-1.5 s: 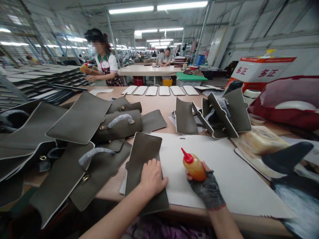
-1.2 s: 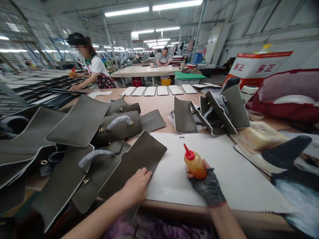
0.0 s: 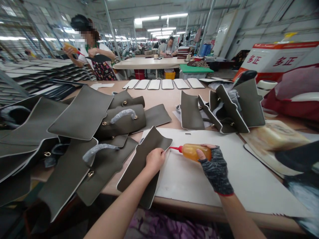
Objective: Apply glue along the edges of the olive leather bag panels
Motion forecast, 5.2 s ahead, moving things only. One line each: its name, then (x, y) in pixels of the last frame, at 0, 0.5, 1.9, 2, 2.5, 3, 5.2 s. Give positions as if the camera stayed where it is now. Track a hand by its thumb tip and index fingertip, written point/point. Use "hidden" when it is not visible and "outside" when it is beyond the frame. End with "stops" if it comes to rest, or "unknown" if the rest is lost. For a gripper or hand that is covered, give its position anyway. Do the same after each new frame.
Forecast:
glue bottle with red nozzle: (194, 152) (193, 153) (190, 191) (189, 192) (213, 163) (208, 166) hidden
olive leather bag panel: (145, 165) (145, 164) (145, 164) (145, 164) (146, 163) (145, 165) (192, 115)
olive leather bag panel: (157, 116) (157, 116) (157, 116) (157, 116) (157, 116) (157, 116) (168, 116)
left hand: (164, 153)/(165, 156) (166, 154)/(166, 156) (165, 155)/(167, 156) (165, 155)/(167, 157) (164, 159)/(166, 158) (166, 159)/(169, 156) (138, 124)/(146, 120)
right hand: (200, 151)/(204, 147) (197, 151)/(201, 147) (198, 185)/(199, 182) (198, 185)/(199, 182) (220, 166)/(205, 161) (216, 163)/(204, 159) unknown

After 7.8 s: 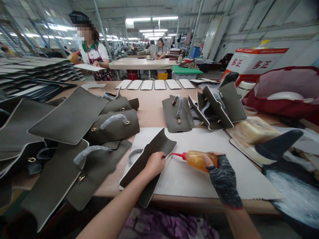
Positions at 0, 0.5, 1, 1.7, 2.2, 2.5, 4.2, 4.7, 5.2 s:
glue bottle with red nozzle: (199, 160) (197, 156) (199, 161) (195, 174) (191, 186) (188, 190) hidden hidden (209, 161)
olive leather bag panel: (148, 165) (148, 164) (148, 164) (148, 164) (148, 163) (148, 163) (201, 94) (194, 103) (194, 103)
olive leather bag panel: (116, 127) (116, 127) (116, 127) (116, 127) (116, 127) (116, 127) (116, 127) (117, 128) (132, 98)
left hand: (164, 159)/(168, 159) (165, 160)/(169, 159) (166, 159)/(168, 159) (166, 160)/(169, 158) (166, 160)/(170, 159) (167, 160)/(170, 158) (185, 96)/(177, 87) (111, 118)/(116, 117) (112, 124)/(111, 118)
right hand: (206, 157)/(210, 156) (202, 155)/(207, 152) (204, 156)/(209, 155) (202, 169)/(204, 168) (199, 179)/(200, 178) (195, 182)/(197, 181) unknown

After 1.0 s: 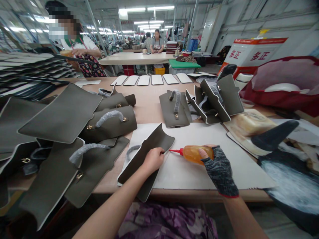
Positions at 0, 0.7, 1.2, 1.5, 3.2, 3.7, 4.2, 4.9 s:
glue bottle with red nozzle: (196, 155) (192, 168) (188, 180) (185, 184) hidden hidden (206, 155) (204, 160)
olive leather bag panel: (147, 160) (147, 160) (146, 159) (147, 159) (198, 88) (191, 98) stops
olive leather bag panel: (112, 123) (112, 123) (112, 123) (112, 123) (112, 123) (113, 126) (127, 94) (137, 156)
left hand: (163, 155)/(166, 154) (164, 155)/(166, 154) (164, 155)/(167, 154) (164, 155)/(167, 153) (181, 89)/(173, 80) (106, 116)/(111, 114) (105, 121)/(104, 115) (127, 152)/(128, 134)
right hand: (201, 150)/(206, 149) (199, 163)/(201, 162) (196, 172)/(197, 172) (193, 176)/(194, 175) unknown

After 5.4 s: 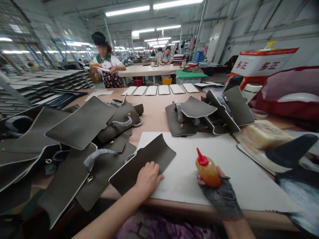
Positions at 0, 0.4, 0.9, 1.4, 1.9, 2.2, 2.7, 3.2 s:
glue bottle with red nozzle: (207, 171) (201, 174) (196, 161) (192, 156) (192, 162) (192, 168) (189, 183) (186, 192)
left hand: (163, 178)/(158, 174) (159, 166)/(160, 168) (159, 164)/(161, 166) stops
right hand: (215, 167)/(206, 166) (211, 170)/(211, 162) (203, 158)/(206, 156) (197, 155)/(201, 151) (198, 158)/(200, 155) (198, 164)/(201, 162) (196, 177)/(198, 174) (193, 185)/(194, 183)

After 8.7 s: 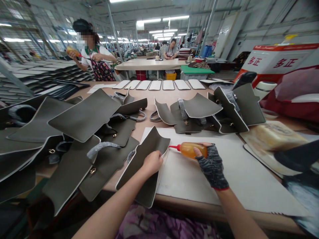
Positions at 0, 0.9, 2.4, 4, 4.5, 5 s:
glue bottle with red nozzle: (192, 150) (193, 156) (190, 182) (206, 163) stops
olive leather bag panel: (145, 165) (145, 165) (144, 164) (158, 123) (170, 109) (170, 109)
olive leather bag panel: (87, 116) (87, 116) (87, 116) (87, 116) (82, 117) (101, 90)
left hand: (159, 159)/(161, 160) (160, 159)/(162, 160) (161, 159)/(163, 160) (147, 115)/(148, 113) (101, 127)/(102, 117) (79, 106)/(89, 102)
right hand: (197, 149)/(200, 145) (198, 152)/(201, 150) (197, 175)/(198, 172) (207, 160)/(197, 163) unknown

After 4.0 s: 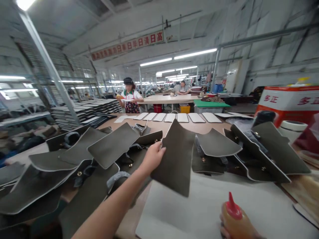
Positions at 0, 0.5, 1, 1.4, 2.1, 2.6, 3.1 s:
glue bottle with red nozzle: (237, 220) (237, 222) (238, 223) (238, 224) (239, 223) (238, 222) outside
olive leather bag panel: (175, 157) (187, 144) stops
olive leather bag panel: (115, 145) (114, 145) (133, 127) (144, 226) (166, 209) (167, 218) (167, 213)
left hand: (166, 150)/(166, 147) (125, 155)/(128, 145) (118, 139)/(124, 135) (152, 181)/(157, 182) (164, 174)/(163, 173) outside/(190, 222) (187, 208)/(189, 211)

